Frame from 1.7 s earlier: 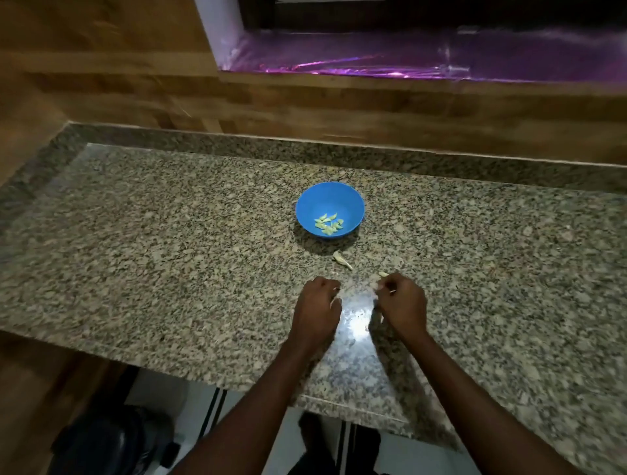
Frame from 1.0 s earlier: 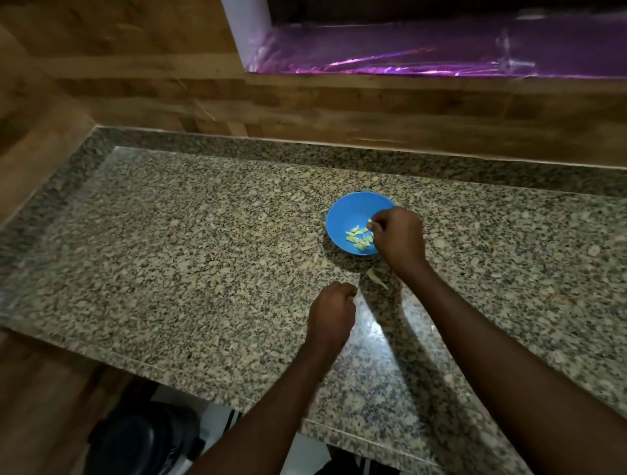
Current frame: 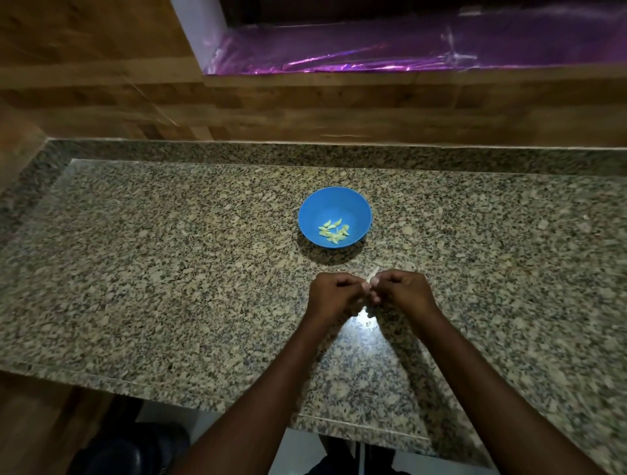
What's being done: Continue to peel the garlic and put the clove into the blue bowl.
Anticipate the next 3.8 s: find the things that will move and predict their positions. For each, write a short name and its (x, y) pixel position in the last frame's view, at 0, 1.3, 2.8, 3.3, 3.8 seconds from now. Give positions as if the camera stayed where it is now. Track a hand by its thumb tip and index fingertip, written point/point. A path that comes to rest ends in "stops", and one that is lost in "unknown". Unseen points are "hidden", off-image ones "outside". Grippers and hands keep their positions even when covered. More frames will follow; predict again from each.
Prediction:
garlic stalk with cloves: (369, 283) (376, 301) (344, 295) stops
left hand: (368, 286)/(369, 289) (374, 308)/(371, 309) (364, 329)/(374, 322) (375, 319)/(378, 324) (397, 323)/(394, 322)
right hand: (373, 284)/(373, 288) (374, 308)/(380, 305) (387, 307)/(395, 311) (406, 325)/(403, 328) (401, 322)/(403, 334)

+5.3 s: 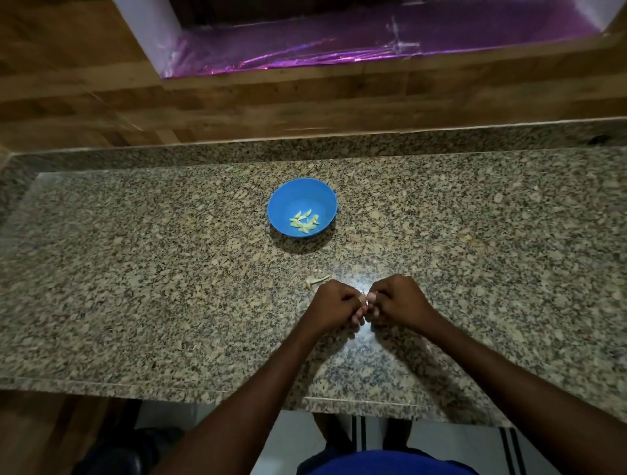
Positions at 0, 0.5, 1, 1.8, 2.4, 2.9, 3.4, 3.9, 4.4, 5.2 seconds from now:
left hand: (361, 296)/(363, 313) (361, 292)/(363, 308) (356, 293)/(352, 307) (360, 292)/(362, 292) (358, 294)/(361, 292) (364, 287)/(366, 288) (363, 294)/(366, 291) (360, 299)/(364, 297) (364, 295)/(365, 294) (364, 300)/(365, 301)
right hand: (372, 296)/(374, 307) (375, 288)/(373, 300) (375, 290)/(372, 303) (372, 290)/(373, 299) (373, 302)/(374, 300) (373, 287)/(373, 304) (375, 293)/(372, 303) (378, 307)/(373, 310) (381, 291)/(385, 304) (376, 291)/(378, 300)

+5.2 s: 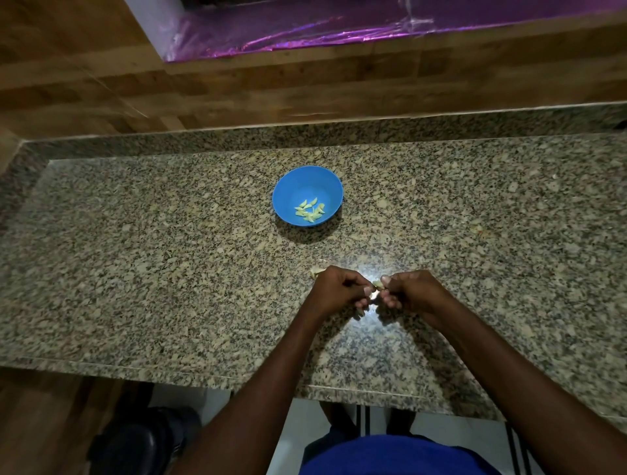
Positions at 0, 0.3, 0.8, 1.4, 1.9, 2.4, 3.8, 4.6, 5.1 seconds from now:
left hand: (368, 291)/(369, 293) (368, 296)/(366, 290) (374, 287)/(374, 285) (364, 284)/(368, 276) (370, 283)/(373, 280) (371, 286)/(374, 278) (379, 285)/(379, 276) (370, 278)/(375, 269) (375, 286)/(374, 278)

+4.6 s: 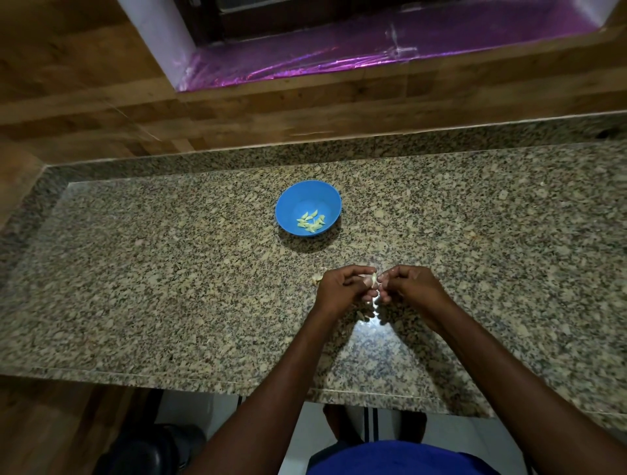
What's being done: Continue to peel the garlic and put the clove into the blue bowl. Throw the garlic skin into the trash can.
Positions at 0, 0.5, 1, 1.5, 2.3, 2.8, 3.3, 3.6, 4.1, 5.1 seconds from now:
garlic skin scraps: hidden hidden hidden hidden (371, 295) (374, 304) (369, 307) (355, 325) (257, 359) outside
left hand: (368, 282)/(372, 273) (373, 289)/(372, 282) (374, 284)/(376, 280) (372, 285)/(373, 283) (347, 282)/(353, 276) (374, 328)/(370, 305) (363, 315)/(367, 318) (344, 332)/(346, 333) (249, 350)/(254, 350) outside
right hand: (385, 288)/(381, 285) (385, 281)/(380, 293) (386, 277)/(384, 295) (380, 286)/(383, 297) (404, 300)/(388, 299) (379, 302)/(380, 294) (379, 315)/(377, 320) (381, 321)/(376, 322) (268, 345)/(268, 344) outside

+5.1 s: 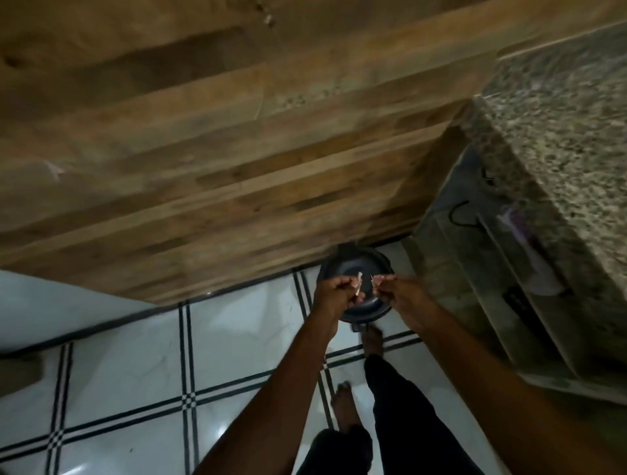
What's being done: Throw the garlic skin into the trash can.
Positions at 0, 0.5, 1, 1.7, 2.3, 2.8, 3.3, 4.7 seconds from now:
left hand: (358, 286)/(360, 284) (353, 288)/(355, 285) (367, 282)/(365, 280) (353, 267)/(352, 278) (436, 267)/(444, 263) outside outside outside
right hand: (378, 290)/(375, 281) (370, 282)/(370, 280) (359, 269)/(358, 275) (376, 260)/(368, 267) (473, 264)/(461, 264) outside outside outside

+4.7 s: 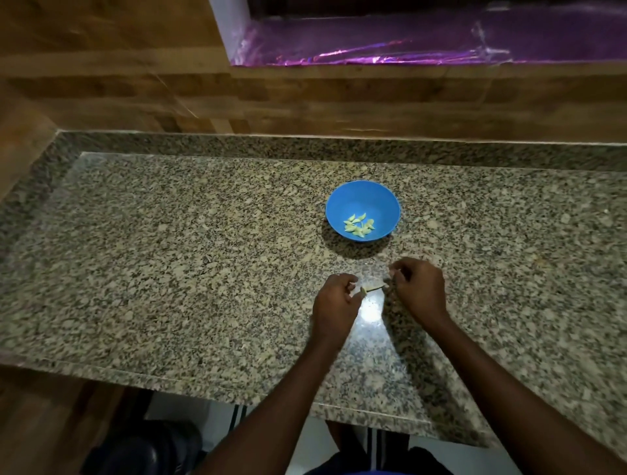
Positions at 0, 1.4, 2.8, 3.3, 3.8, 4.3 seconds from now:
garlic stalk with cloves: (370, 290) (387, 281) (385, 284) (385, 284) hidden hidden
thin garlic clove: hidden (437, 273) hidden (427, 297) (439, 291) (448, 289)
left hand: (358, 291)/(355, 279) (386, 288)/(391, 279) (403, 328)/(405, 303) (417, 307)/(417, 300) (435, 294)/(438, 289) (442, 288)/(446, 287)
right hand: (394, 271)/(392, 272) (432, 286)/(430, 284) (424, 308)/(427, 302) (430, 300)/(431, 303) (440, 291)/(446, 305) (450, 299)/(465, 296)

